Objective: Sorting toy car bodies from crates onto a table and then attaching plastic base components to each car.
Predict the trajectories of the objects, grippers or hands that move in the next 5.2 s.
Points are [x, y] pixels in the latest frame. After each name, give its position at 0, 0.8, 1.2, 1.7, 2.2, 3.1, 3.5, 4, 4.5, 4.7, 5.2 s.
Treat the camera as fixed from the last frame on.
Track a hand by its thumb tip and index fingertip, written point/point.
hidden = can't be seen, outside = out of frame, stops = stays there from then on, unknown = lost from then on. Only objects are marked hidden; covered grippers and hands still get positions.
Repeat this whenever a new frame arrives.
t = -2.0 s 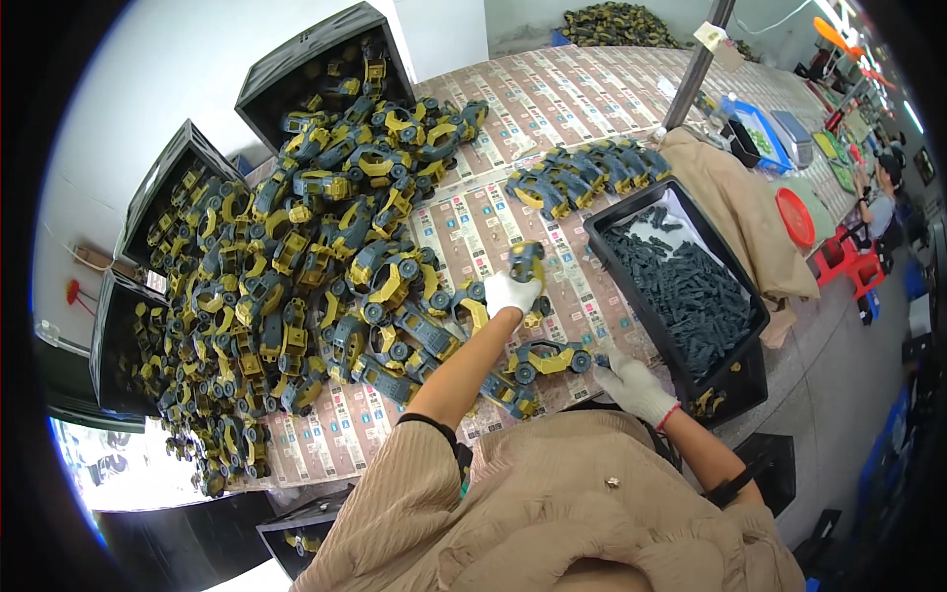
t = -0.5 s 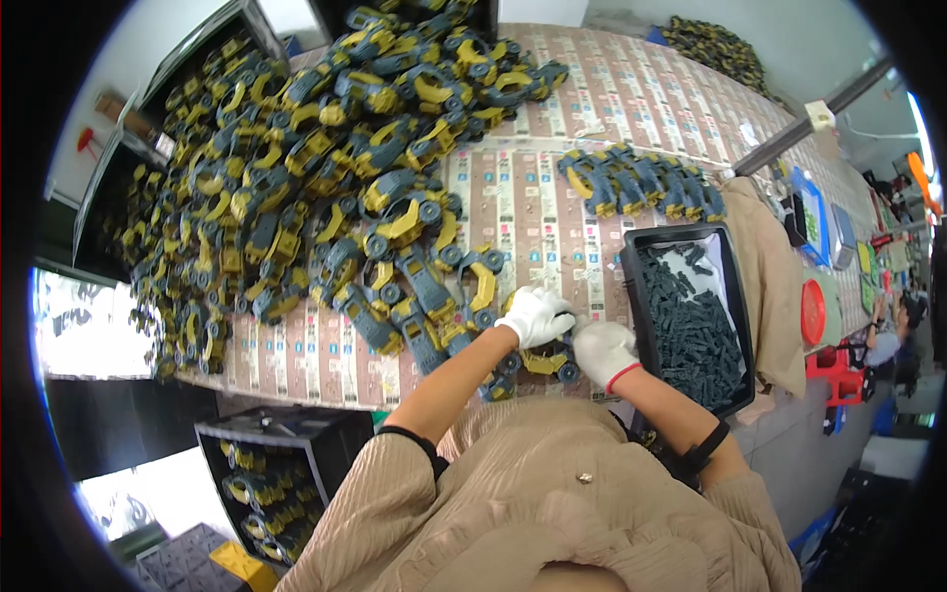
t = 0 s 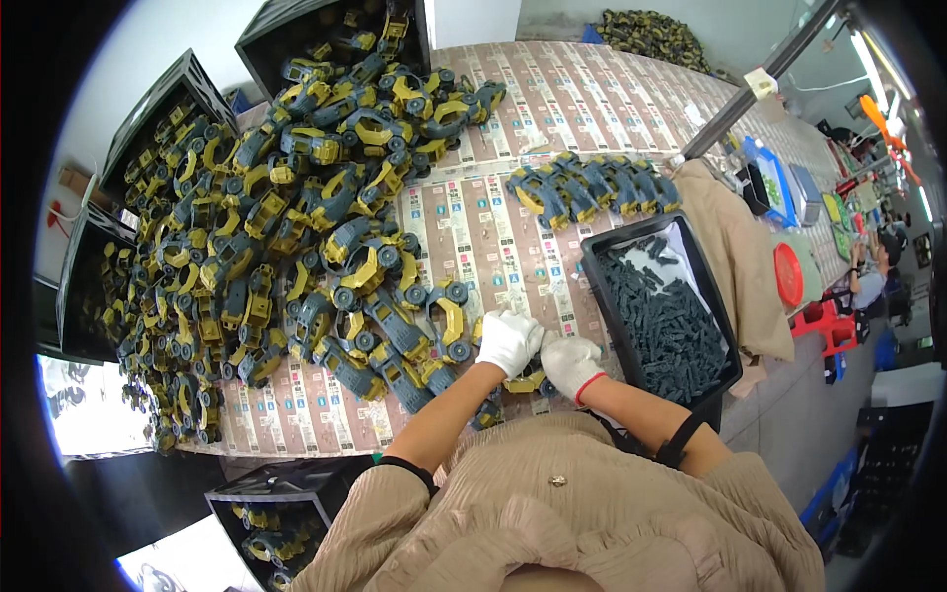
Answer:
yellow and grey toy car: [511, 337] [518, 210] stops
yellow and grey toy car: [450, 318] [458, 314] [500, 307] [521, 323] [514, 312] [502, 325] [502, 323] [499, 323] [535, 255] stops
yellow and grey toy car: [524, 382] [524, 382] [524, 382] [524, 382] [524, 382] [524, 382] [524, 382] [524, 382] [528, 381] [524, 382] [511, 329]
left hand: [539, 328]/[532, 333] [442, 330]/[444, 325] [477, 324]/[472, 322] [498, 327]/[505, 307] [506, 332]/[499, 307] [514, 336]/[514, 314] [525, 326]/[522, 317] [515, 320]/[515, 315] [519, 385]/[520, 361] [518, 386]/[507, 354] [514, 344]/[487, 346]
right hand: [555, 350]/[556, 346] [649, 292]/[653, 282] [659, 286]/[656, 277] [657, 280]/[658, 276] [551, 332]/[548, 321] [535, 334]/[545, 326] [544, 334]/[547, 331] [537, 331]/[541, 331] [600, 275]/[606, 264] [673, 300]/[676, 290] [637, 297]/[632, 288]

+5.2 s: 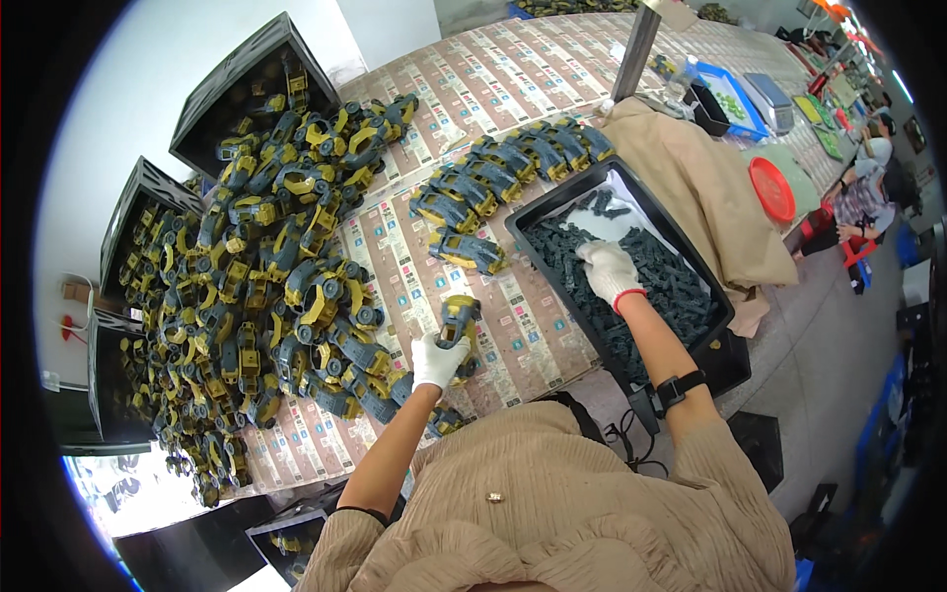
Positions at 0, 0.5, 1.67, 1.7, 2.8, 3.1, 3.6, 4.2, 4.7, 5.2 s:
yellow and grey toy car: [459, 329] [461, 353] [461, 345] [461, 346] [456, 348] [457, 351] [468, 302] [472, 277] stops
yellow and grey toy car: [434, 413] [434, 413] [434, 413] [434, 413] [434, 413] [434, 413] [434, 413] [444, 389] [446, 370] [463, 387]
left hand: [469, 342]/[449, 349] [458, 355]/[476, 334] [486, 362]/[490, 353] [475, 358]/[478, 345] [478, 335]/[475, 333] [475, 343]/[476, 340] [425, 362]/[422, 347] [447, 386]/[453, 378] [451, 387]/[435, 357] [470, 390]/[472, 367]
right hand: [591, 261]/[585, 253] [618, 263]/[616, 256] [507, 366]/[511, 360] [507, 360]/[511, 355] [499, 348]/[501, 345] [495, 356]/[500, 354] [508, 312]/[514, 313] [619, 257]/[620, 247] [599, 236]/[599, 235] [500, 367]/[494, 361]

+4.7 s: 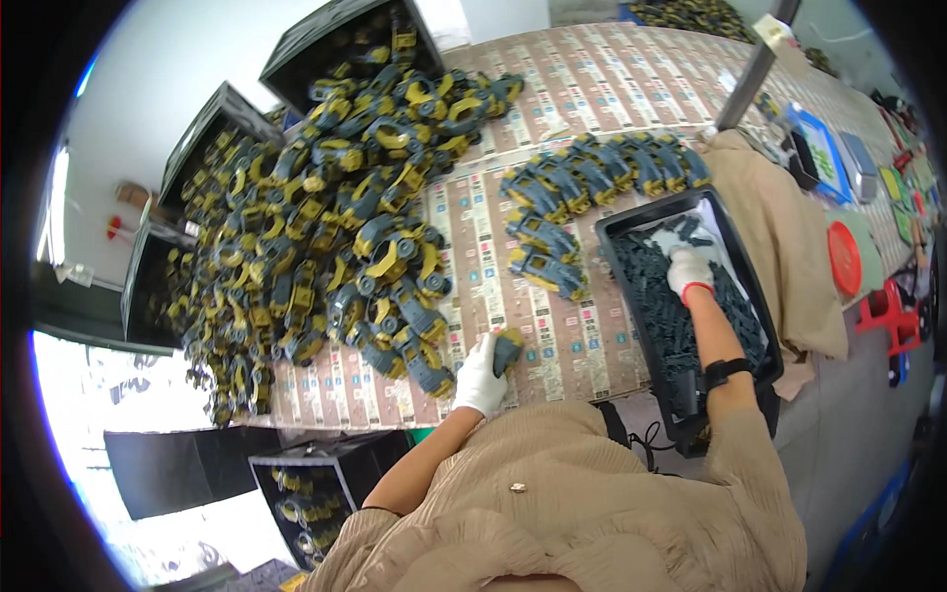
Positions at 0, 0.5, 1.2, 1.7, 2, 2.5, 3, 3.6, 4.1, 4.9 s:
yellow and grey toy car: [502, 354] [515, 375] [505, 372] [507, 374] [502, 369] [565, 299] stops
yellow and grey toy car: [423, 364] [423, 364] [423, 364] [423, 364] [423, 364] [422, 368] [497, 370] [497, 372] [494, 373] [505, 368]
left hand: [500, 370]/[492, 338] [517, 378]/[525, 357] [523, 363]/[531, 352] [529, 373]/[536, 359] [525, 367]/[529, 351] [416, 369]/[429, 353] [495, 382]/[492, 360] [497, 385]/[498, 353] [500, 379]/[509, 356] [499, 369]/[501, 362]
right hand: [677, 260]/[677, 258] [554, 363]/[550, 356] [542, 375]/[545, 367] [548, 380]/[552, 376] [549, 371]/[554, 368] [612, 319]/[621, 304] [705, 273]/[701, 264] [697, 249]/[698, 238] [528, 385]/[527, 372] [515, 383]/[516, 374]

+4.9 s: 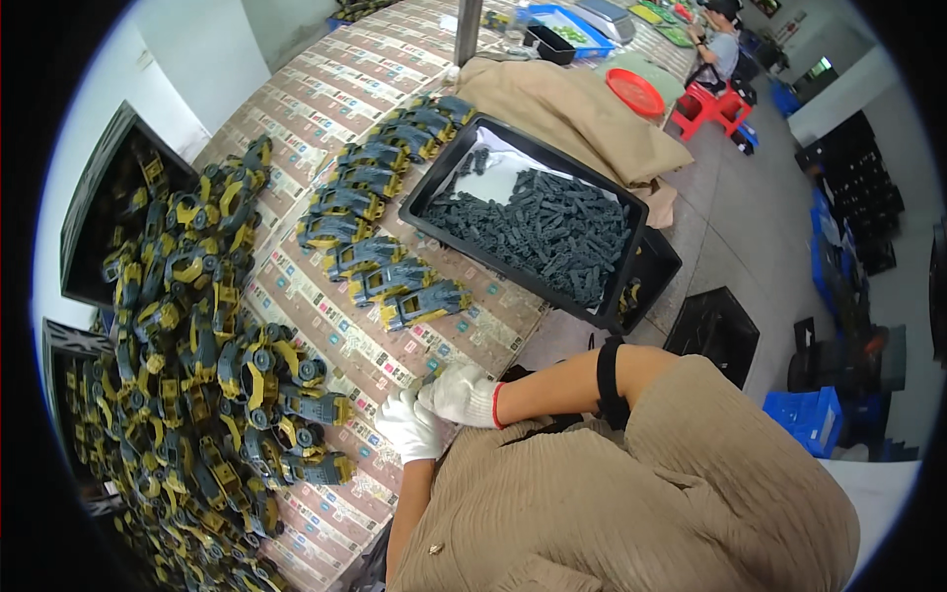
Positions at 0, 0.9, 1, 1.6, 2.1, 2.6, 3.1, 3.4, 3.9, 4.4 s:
yellow and grey toy car: [423, 394] [432, 387] [433, 389] [426, 321] stops
yellow and grey toy car: [312, 406] [312, 406] [312, 406] [322, 409] [380, 405] [383, 399] [377, 405] [381, 397] [387, 410] [404, 406]
small dark grey plastic part: hidden hidden hidden hidden hidden hidden [512, 268] [446, 374] [445, 391] [426, 365]
left hand: [419, 398]/[416, 391] [436, 384]/[433, 388] [437, 383]/[434, 388] [321, 420]/[311, 394] [378, 411]/[370, 394] [375, 416]/[354, 401] [378, 410]/[376, 411] [392, 412]/[393, 404] [435, 396]/[430, 386] [406, 404]/[389, 410]
right hand: [442, 398]/[436, 390] [457, 377]/[464, 371] [458, 376]/[466, 371] [471, 300]/[475, 296] [547, 238]/[546, 215] [548, 232]/[550, 222] [523, 259]/[515, 251] [463, 360]/[457, 355] [453, 391]/[440, 379] [433, 366]/[426, 357]

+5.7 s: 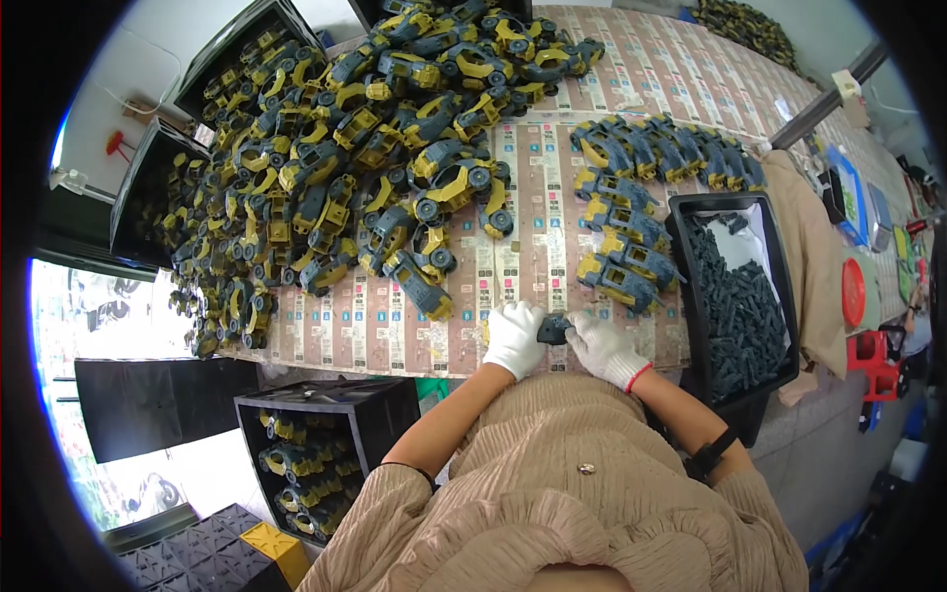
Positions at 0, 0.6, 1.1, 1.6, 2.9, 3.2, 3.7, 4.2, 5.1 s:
yellow and grey toy car: [539, 327] [538, 328] [544, 326] [619, 309] stops
yellow and grey toy car: [496, 203] [496, 203] [496, 203] [496, 203] [499, 290] [515, 295] [517, 326] [512, 325] [510, 323]
left hand: [540, 333]/[538, 321] [546, 327]/[543, 323] [549, 322]/[544, 325] [510, 254]/[510, 237] [500, 304]/[480, 279] [513, 319]/[493, 296] [512, 332]/[516, 314] [522, 337]/[530, 313] [531, 322]/[532, 320]
right hand: [570, 333]/[573, 325] [566, 334]/[572, 336] [564, 339]/[571, 341] [655, 330]/[662, 323] [737, 275]/[733, 275] [745, 283]/[744, 279] [641, 311]/[641, 303] [545, 334]/[555, 326] [550, 336]/[557, 335]

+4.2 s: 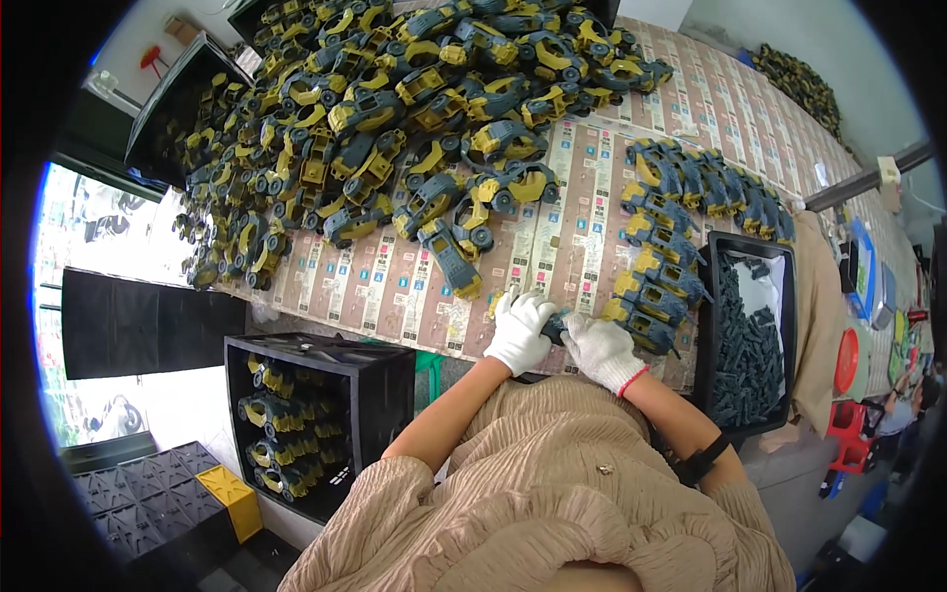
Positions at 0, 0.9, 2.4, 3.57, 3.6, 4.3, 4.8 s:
yellow and grey toy car: [536, 320] [533, 316] [584, 306] stops
yellow and grey toy car: [450, 258] [450, 258] [512, 318] [517, 320] [518, 320] [509, 314] [508, 323]
left hand: [540, 333]/[555, 311] [554, 320]/[555, 318] [494, 323]/[512, 300] [507, 329]/[516, 303] [508, 330]/[516, 303] [526, 326]/[526, 307] [525, 318]/[521, 312]
right hand: [566, 335]/[576, 329] [569, 337]/[576, 338] [738, 356]/[741, 353] [627, 340]/[620, 339] [608, 342]/[602, 342] [550, 324]/[561, 331] [543, 335]/[550, 339]

